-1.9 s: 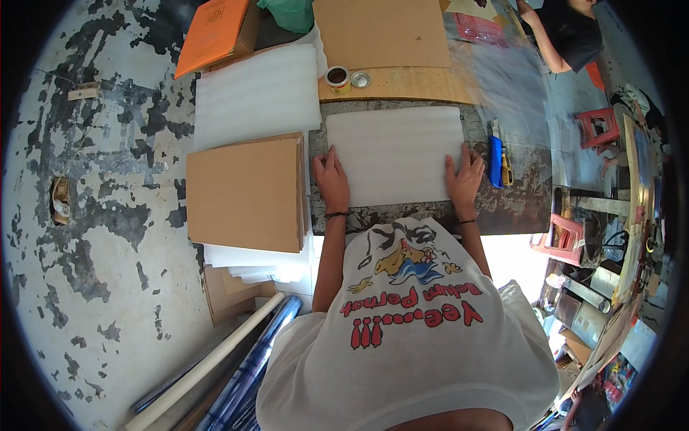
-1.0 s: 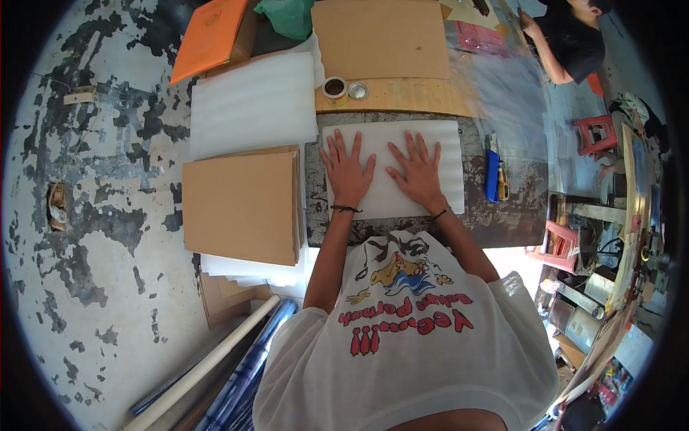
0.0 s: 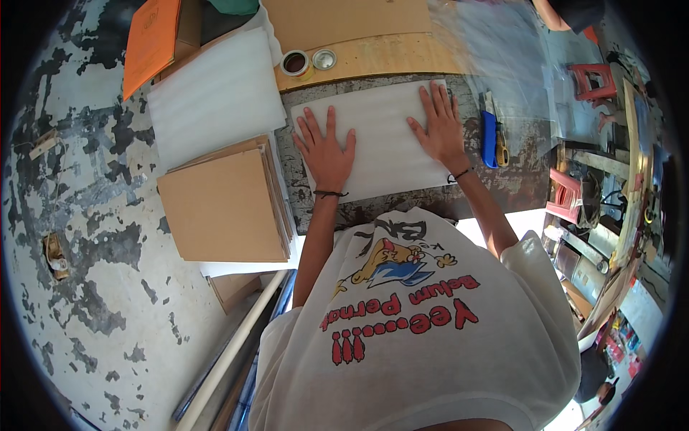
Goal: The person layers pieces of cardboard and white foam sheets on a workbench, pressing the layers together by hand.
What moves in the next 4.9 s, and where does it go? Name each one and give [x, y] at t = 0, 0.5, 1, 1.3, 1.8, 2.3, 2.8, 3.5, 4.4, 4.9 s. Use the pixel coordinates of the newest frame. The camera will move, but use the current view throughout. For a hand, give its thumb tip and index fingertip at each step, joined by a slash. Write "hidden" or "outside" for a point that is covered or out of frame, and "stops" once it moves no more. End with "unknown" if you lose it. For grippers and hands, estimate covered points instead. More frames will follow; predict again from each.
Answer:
white foam sheet backed with cardboard: [377, 138] [377, 138] [377, 138] [377, 138] [376, 139] [394, 150] [233, 187] [222, 205] [216, 217] [216, 217]
brown cardboard sheet: [350, 15] [350, 15] [350, 15] [350, 15] [350, 15] [350, 15] [350, 15] [350, 15] outside outside
right hand: [411, 117]/[424, 86] [416, 145]/[423, 116] [418, 144]/[429, 115] [420, 136]/[444, 110] [436, 113]/[461, 98] [470, 118]/[482, 101] [385, 126]/[369, 101] [282, 230]/[267, 236] [402, 25]/[426, 8] [406, 19]/[426, 10]

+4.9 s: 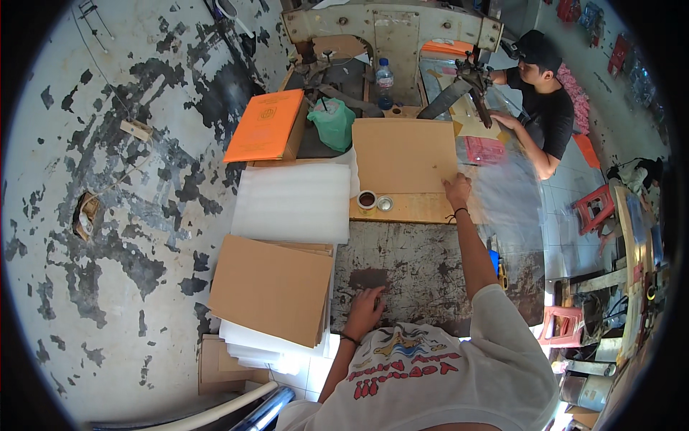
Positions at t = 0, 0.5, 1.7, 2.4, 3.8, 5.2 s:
brown cardboard sheet: [406, 155] [404, 154] [422, 279] [412, 271] stops
left hand: [382, 303]/[383, 287] [386, 304]/[387, 288] [366, 286]/[365, 276] [380, 315]/[357, 285] [379, 312]/[362, 291] [361, 301]/[358, 291]
right hand: [440, 181]/[455, 174] [442, 179]/[458, 170] [482, 290]/[481, 288] [410, 239]/[412, 233] [401, 90]/[365, 100] [382, 305]/[379, 291]

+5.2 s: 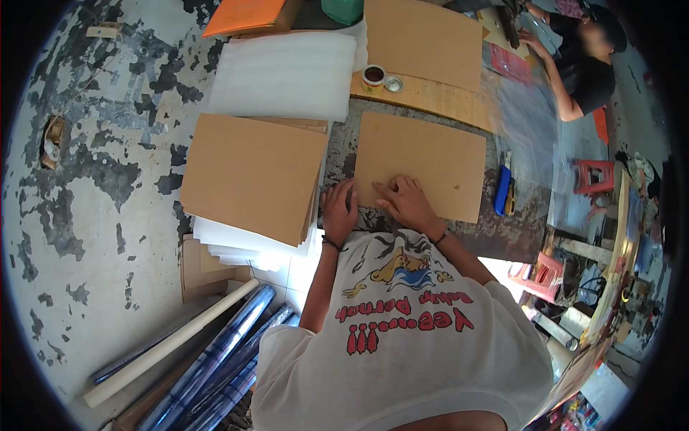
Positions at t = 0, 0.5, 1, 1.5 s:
right hand: [380, 201]/[377, 184] [413, 183]/[413, 169] [422, 194]/[431, 170] [477, 171]/[476, 146]

